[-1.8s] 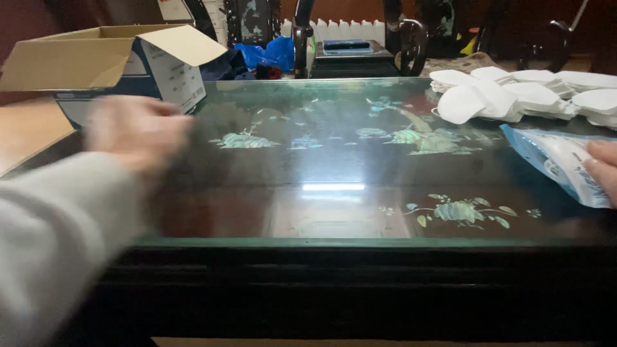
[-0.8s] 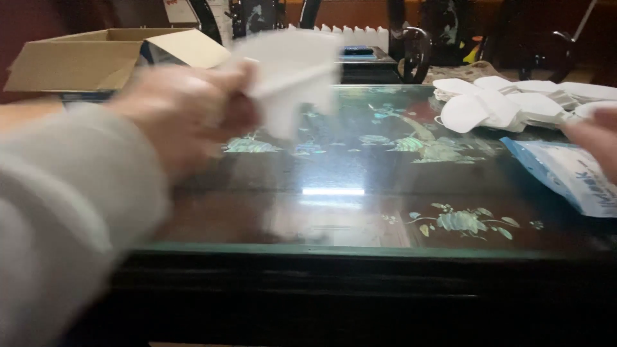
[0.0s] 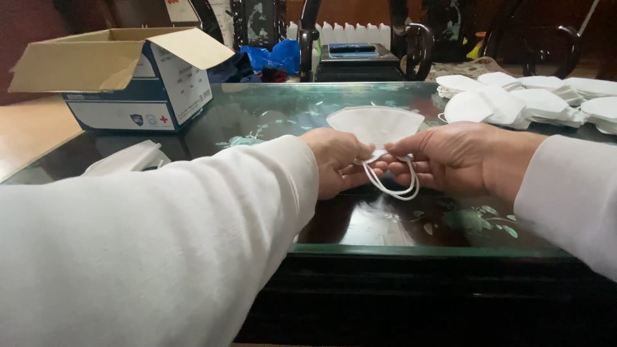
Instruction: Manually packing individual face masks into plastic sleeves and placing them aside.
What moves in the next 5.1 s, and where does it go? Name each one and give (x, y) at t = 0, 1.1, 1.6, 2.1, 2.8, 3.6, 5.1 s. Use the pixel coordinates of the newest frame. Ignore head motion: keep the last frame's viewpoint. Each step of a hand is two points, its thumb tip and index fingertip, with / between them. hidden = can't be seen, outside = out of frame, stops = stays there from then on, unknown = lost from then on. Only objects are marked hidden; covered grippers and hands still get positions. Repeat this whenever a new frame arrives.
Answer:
blue and white plastic mask sleeve: (568, 173) (568, 173) (568, 173) (508, 163) (415, 174) (421, 176) (519, 173)
white folded face mask: (376, 130) (374, 154) (377, 155) (390, 150) (381, 163) hidden hidden
left hand: (369, 148)/(377, 156) (325, 107)/(369, 143) (368, 147)/(372, 151) (379, 140)/(382, 145) (377, 148)/(395, 136) (403, 153)/(392, 162) (339, 158)/(346, 157)
right hand: (384, 152)/(383, 157) (393, 152)/(394, 146) (529, 139)/(555, 126) (514, 144)/(523, 157) (402, 123)/(418, 151) (419, 144)/(418, 130) (523, 162)/(525, 175)

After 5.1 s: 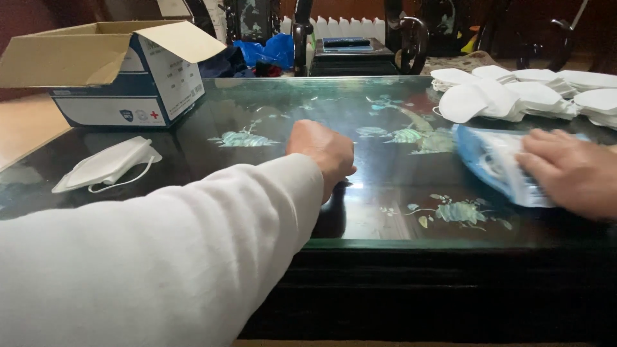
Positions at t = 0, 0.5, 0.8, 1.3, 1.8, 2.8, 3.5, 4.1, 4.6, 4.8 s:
blue and white plastic mask sleeve: (511, 167) (548, 165) (546, 165) (546, 162) hidden hidden (544, 147) (544, 147) (448, 151) (420, 143)
white folded face mask: (106, 161) (106, 161) (112, 158) (110, 124) (368, 112) (366, 117) (363, 133) (366, 150) (386, 136) (393, 149)
left hand: (332, 154)/(339, 153) (135, 144)/(111, 146) (122, 175)/(73, 186) (98, 126)/(102, 123) (337, 119)/(339, 122) (355, 142)/(354, 145) (303, 81)/(357, 131) (356, 143)/(355, 148) (374, 132)/(380, 129) (387, 144)/(387, 147)
right hand: (516, 155)/(517, 168) (552, 153)/(558, 169) (551, 151)/(556, 169) (550, 153)/(577, 150) (394, 100)/(373, 126) (378, 140)/(374, 141) (371, 144)/(378, 138) (511, 152)/(555, 142) (467, 135)/(471, 147) (433, 128)/(431, 140)

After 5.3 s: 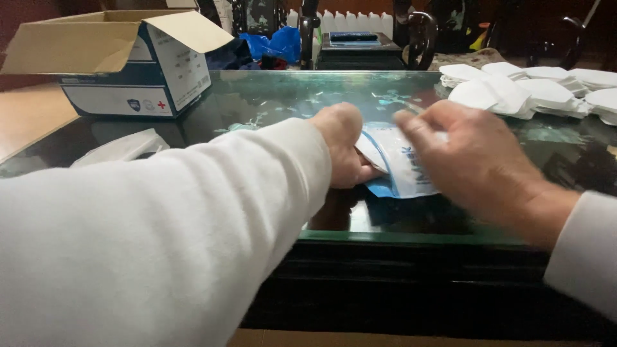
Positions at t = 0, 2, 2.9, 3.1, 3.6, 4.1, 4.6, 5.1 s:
blue and white plastic mask sleeve: (407, 162) (563, 156) (591, 143) stops
white folded face mask: (121, 147) hidden (303, 69) (412, 106) (376, 126) (377, 111) (387, 131) (383, 149)
left hand: (361, 128)/(383, 128) (250, 114)/(243, 122) (271, 72)/(272, 83) (370, 107)/(366, 120) (371, 136)/(360, 142) (369, 146)/(366, 147) (365, 141)/(372, 138) (368, 138)/(374, 141)
right hand: (396, 119)/(407, 139) (570, 144)/(577, 130) (563, 123)/(579, 109) (481, 79)/(456, 111) (388, 139)/(387, 144) (384, 140)/(383, 141) (393, 135)/(379, 137) (473, 110)/(479, 112)

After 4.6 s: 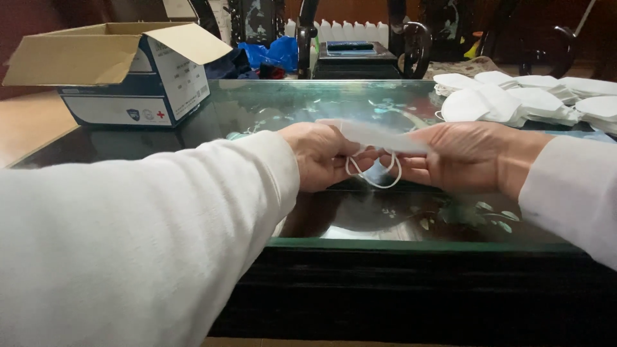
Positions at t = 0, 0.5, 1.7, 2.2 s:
blue and white plastic mask sleeve: (583, 137) (583, 137) (397, 171) (409, 176)
white folded face mask: (376, 138) (375, 155) (354, 159) hidden
left hand: (359, 148)/(366, 144) (362, 145)/(369, 148) (351, 135)/(381, 129) (403, 150)/(381, 164)
right hand: (386, 142)/(373, 143) (463, 117)/(470, 119) (391, 127)/(413, 155) (421, 146)/(425, 124)

